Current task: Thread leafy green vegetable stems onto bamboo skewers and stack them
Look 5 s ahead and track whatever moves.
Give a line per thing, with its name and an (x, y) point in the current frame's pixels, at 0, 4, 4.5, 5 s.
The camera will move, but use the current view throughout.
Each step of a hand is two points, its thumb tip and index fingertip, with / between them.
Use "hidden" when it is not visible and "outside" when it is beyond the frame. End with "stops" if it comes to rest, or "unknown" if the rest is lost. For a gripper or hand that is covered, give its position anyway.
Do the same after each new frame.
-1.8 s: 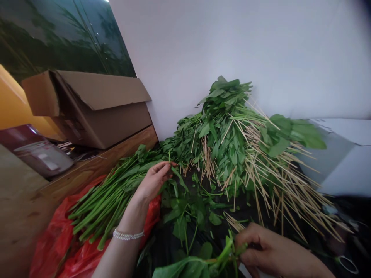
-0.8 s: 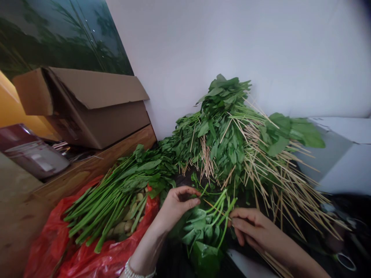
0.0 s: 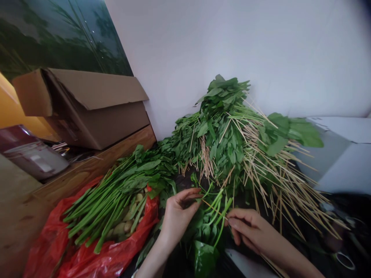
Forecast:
bamboo skewer threaded with leafy stems: (209, 224) hidden hidden (215, 250)
left hand: (202, 203)/(201, 191) (170, 252)/(176, 227) unknown

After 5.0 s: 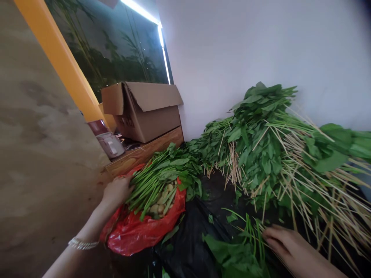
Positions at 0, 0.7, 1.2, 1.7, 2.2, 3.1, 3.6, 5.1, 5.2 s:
long leafy green stalk: (139, 176) (143, 143) (235, 170) (237, 196) (238, 186) (229, 192) (239, 191) (238, 193) (236, 197)
left hand: (133, 185)/(134, 179) (127, 154)/(123, 157) (226, 208)/(236, 214) (255, 231)/(267, 245) (237, 199)/(247, 194) (220, 191)/(223, 192) (234, 209)/(245, 201) (229, 200)/(232, 193) (232, 205)/(234, 199)
right hand: (269, 238)/(263, 244) (273, 229)/(263, 230) (255, 223)/(242, 221) (247, 225)/(240, 218) (255, 215)/(247, 211) (250, 220)/(248, 223) (253, 213)/(247, 223) (249, 220)/(253, 235) (248, 222)/(252, 238)

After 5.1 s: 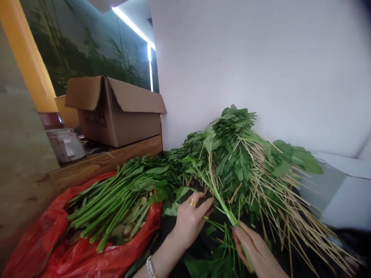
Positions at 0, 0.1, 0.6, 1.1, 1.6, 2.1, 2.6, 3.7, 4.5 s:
long leafy green stalk: (219, 199) (218, 203) (217, 206) (214, 205) (213, 214) (225, 209) (224, 219) (220, 218) (238, 203)
left hand: (210, 208)/(214, 199) (213, 213)/(215, 206) (187, 194)/(194, 197) (202, 203)/(207, 192) (201, 208)/(205, 206) (184, 190)/(188, 189) (202, 203)/(204, 198) (199, 201)/(204, 191) (181, 185)/(186, 188)
right hand: (231, 227)/(234, 244) (230, 229)/(234, 247) (230, 228)/(234, 249) (229, 234)/(228, 241) (227, 239)/(225, 243) (238, 225)/(239, 252) (236, 231)/(241, 257) (231, 236)/(228, 239) (251, 216)/(249, 232)

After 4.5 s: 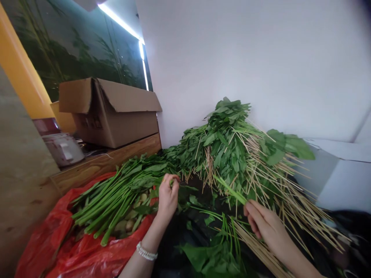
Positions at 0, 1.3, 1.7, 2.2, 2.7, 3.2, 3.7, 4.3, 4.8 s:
long leafy green stalk: (233, 193) (230, 198) (227, 198) (210, 226) (100, 242) hidden hidden hidden hidden
slender leafy green stalk: hidden hidden hidden hidden hidden hidden hidden (231, 183) (225, 202)
broad green leaf with thin stem: hidden hidden hidden hidden hidden hidden hidden (195, 146) (178, 184)
left hand: (177, 180)/(182, 183) (185, 206)/(187, 207) (162, 208)/(165, 208) (209, 236)/(211, 225) (109, 231)/(118, 227) (102, 203)/(97, 202) unknown
right hand: (245, 204)/(244, 219) (240, 212)/(236, 214) (238, 212)/(233, 220) (222, 242)/(214, 236) (219, 244)/(213, 226) (220, 245)/(213, 228) (218, 242)/(211, 227) (231, 215)/(224, 211) (231, 214)/(227, 221)

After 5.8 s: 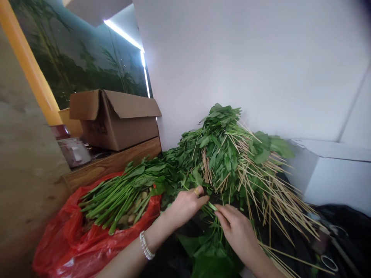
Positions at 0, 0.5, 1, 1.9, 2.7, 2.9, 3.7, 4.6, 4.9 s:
slender leafy green stalk: (210, 204) (207, 201) (214, 194) (216, 193) (210, 200) (216, 196) (209, 201) hidden hidden
thick branching leafy green stalk: hidden hidden hidden hidden hidden hidden hidden (101, 189) (107, 148)
left hand: (203, 202)/(209, 199) (173, 173)/(176, 176) (193, 189)/(194, 183) (178, 176)/(181, 180) (192, 190)/(196, 192) (191, 179)/(194, 183) (206, 201)/(211, 197) (94, 201)/(94, 203) (93, 164)/(103, 171)
right hand: (217, 212)/(212, 208) (218, 208)/(215, 208) (222, 202)/(218, 207) (223, 201)/(222, 209) (217, 204)/(215, 212) (225, 198)/(221, 206) (216, 207)/(211, 207) (215, 212)/(209, 219) (215, 212)/(209, 220)

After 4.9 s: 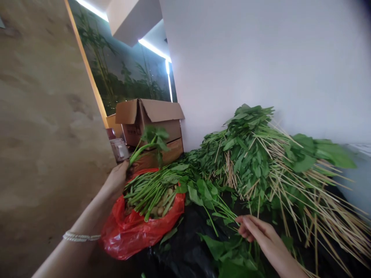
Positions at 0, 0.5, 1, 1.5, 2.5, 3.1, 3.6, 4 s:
thick branching leafy green stalk: (145, 147) (222, 175) (230, 187) (225, 196) (229, 201) (245, 194) (244, 181) (229, 184)
round green leaf with thin stem: hidden hidden (210, 166) (200, 173) (183, 181) hidden hidden hidden
left hand: (136, 159)/(141, 165) (235, 204)/(239, 209) (234, 216)/(236, 218) (226, 214)/(227, 219) (208, 194)/(210, 196) (196, 164)/(200, 168) (228, 199)/(233, 191) (235, 205)/(234, 206)
right hand: (244, 217)/(236, 224) (246, 213)/(236, 206) (245, 215)/(241, 219) (239, 220)/(241, 232) (240, 224)/(238, 219) (256, 211)/(257, 202) (265, 203)/(267, 220) (254, 207)/(257, 224)

